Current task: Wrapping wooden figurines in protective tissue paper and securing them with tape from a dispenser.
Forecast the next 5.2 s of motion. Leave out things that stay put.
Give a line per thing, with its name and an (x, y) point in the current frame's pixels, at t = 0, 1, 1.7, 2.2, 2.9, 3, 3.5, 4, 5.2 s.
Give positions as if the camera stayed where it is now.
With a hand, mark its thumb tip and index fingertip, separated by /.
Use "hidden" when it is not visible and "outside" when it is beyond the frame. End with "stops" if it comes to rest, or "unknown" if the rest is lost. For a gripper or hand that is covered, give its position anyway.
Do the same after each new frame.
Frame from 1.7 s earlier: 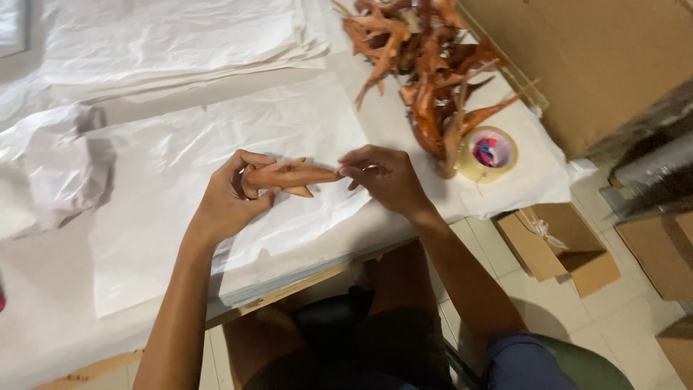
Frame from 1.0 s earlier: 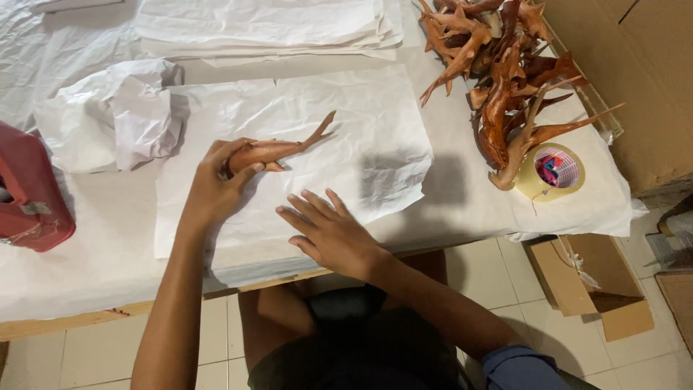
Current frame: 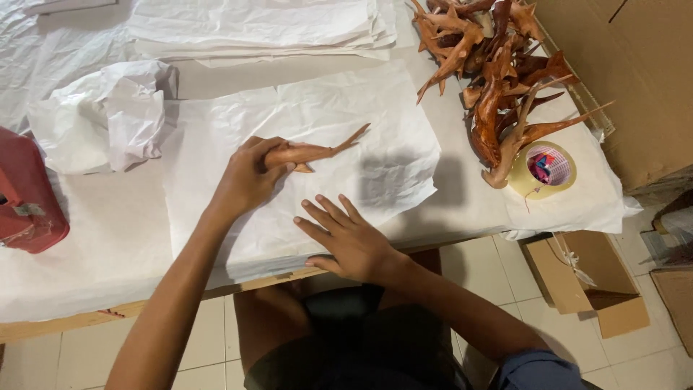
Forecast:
white tissue paper sheet: (306, 179) (302, 177) (302, 177) (302, 177) (302, 177) (302, 177) (302, 177) (304, 179) (297, 143)
left hand: (290, 168)/(289, 142) (270, 176)/(271, 153) (281, 262)/(282, 225) (271, 245)/(280, 228) (291, 243)/(303, 229) (291, 243)/(302, 229) (291, 245)/(304, 229) (293, 241)/(305, 229) (256, 151)/(262, 134)
right hand: (307, 265)/(295, 222) (353, 142)/(353, 137) (375, 235)/(365, 202) (383, 215)/(378, 212) (303, 169)/(289, 144) (301, 166)/(290, 149) (309, 185)/(298, 151) (365, 238)/(356, 229) (333, 163)/(319, 150)

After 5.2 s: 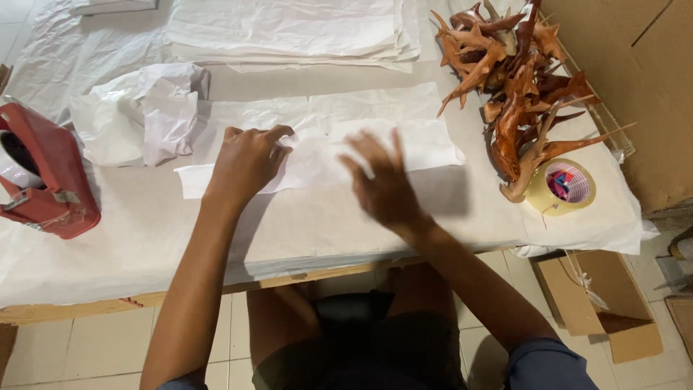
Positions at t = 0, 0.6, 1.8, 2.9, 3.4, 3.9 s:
white tissue paper sheet: (319, 146) (315, 142) (326, 140) (328, 143) (324, 138) (325, 132)
left hand: (281, 151)/(288, 135) (301, 160)/(307, 144) (336, 171)/(332, 132) (336, 173)/(337, 136) (340, 170)/(335, 133) (336, 169)/(333, 144)
right hand: (356, 167)/(343, 154) (326, 181)/(321, 149) (335, 180)/(342, 145) (368, 95)/(363, 82) (321, 104)/(327, 92) (323, 96)/(322, 93)

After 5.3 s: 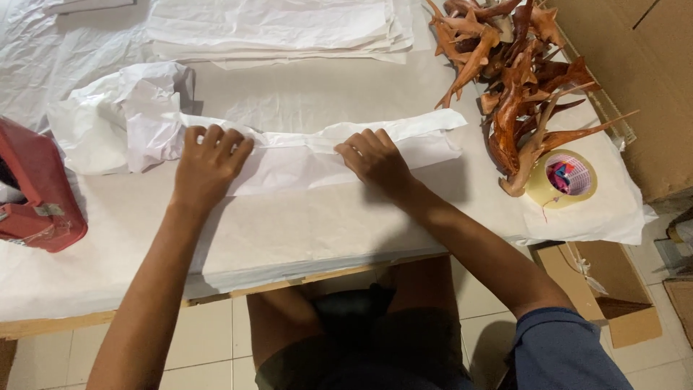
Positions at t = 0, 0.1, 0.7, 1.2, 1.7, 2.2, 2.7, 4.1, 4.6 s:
left hand: (242, 144)/(243, 146) (230, 144)/(229, 148) (185, 149)/(161, 120) (204, 155)/(210, 154) (208, 165)/(214, 161) (207, 165)/(208, 165) (186, 176)/(185, 183) (318, 178)/(299, 136) (259, 175)/(242, 138)
right hand: (346, 151)/(342, 150) (347, 150)/(344, 151) (351, 149)/(345, 151) (354, 147)/(347, 149) (364, 136)/(363, 126) (402, 112)/(400, 112) (414, 124)/(405, 127) (426, 145)/(419, 115) (320, 161)/(302, 133)

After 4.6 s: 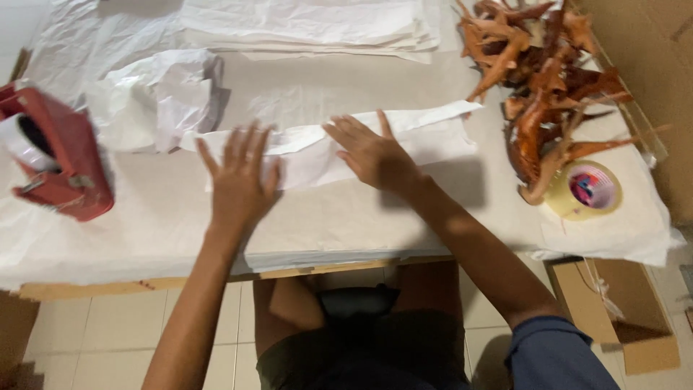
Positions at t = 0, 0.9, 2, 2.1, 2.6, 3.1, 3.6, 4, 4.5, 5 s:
left hand: (280, 162)/(267, 125) (222, 162)/(223, 157) (214, 156)/(198, 152) (213, 156)/(194, 150) (335, 137)/(339, 114) (372, 156)/(382, 129) stops
right hand: (340, 153)/(325, 125) (340, 155)/(329, 132) (347, 152)/(349, 120) (354, 151)/(359, 120) (369, 154)/(372, 126) (414, 161)/(440, 130) (460, 134)/(481, 142) (466, 126)/(486, 120) (427, 124)/(430, 134) (430, 127)/(439, 137)

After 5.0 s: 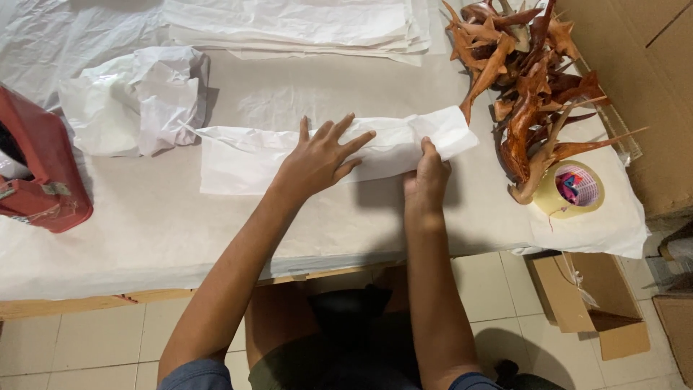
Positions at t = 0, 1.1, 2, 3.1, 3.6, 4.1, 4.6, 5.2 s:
white tissue paper sheet: (336, 152) (332, 154) (329, 154) (303, 156) stops
left hand: (362, 160)/(375, 132) (361, 161)/(374, 130) (358, 165)/(383, 133) (345, 170)/(355, 149) (343, 172)/(352, 148) (270, 180)/(275, 152) (207, 171)/(203, 181) (199, 143)/(190, 147)
right hand: (423, 129)/(430, 139) (406, 127)/(419, 126) (418, 129)/(426, 125) (380, 151)/(364, 146) (365, 158)/(355, 133) stops

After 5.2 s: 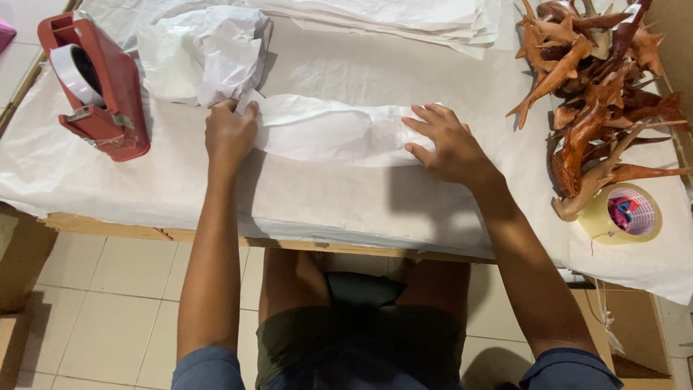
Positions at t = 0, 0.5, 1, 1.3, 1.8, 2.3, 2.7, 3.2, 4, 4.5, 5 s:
white tissue paper sheet: (344, 131) (343, 133) (361, 137) (361, 136) (360, 136) (361, 138) (356, 137) (353, 138) (353, 138) (351, 138) (354, 131)
left hand: (252, 103)/(243, 107) (242, 91)/(241, 105) (268, 99)/(266, 105) (257, 93)/(260, 106) (274, 148)/(268, 152) (276, 109)/(255, 116) (271, 125)/(246, 115) (263, 121)/(236, 116) (271, 131)/(261, 132) (262, 132)/(254, 130) (269, 120)/(251, 119)
right hand: (408, 146)/(403, 123) (409, 149)/(404, 127) (432, 155)/(427, 136) (432, 157)/(427, 134) (432, 157)/(427, 134) (432, 156)/(425, 134) (429, 153)/(408, 126) (425, 158)/(393, 140) (429, 157)/(390, 143) (425, 158)/(389, 145) (425, 162)/(384, 146)

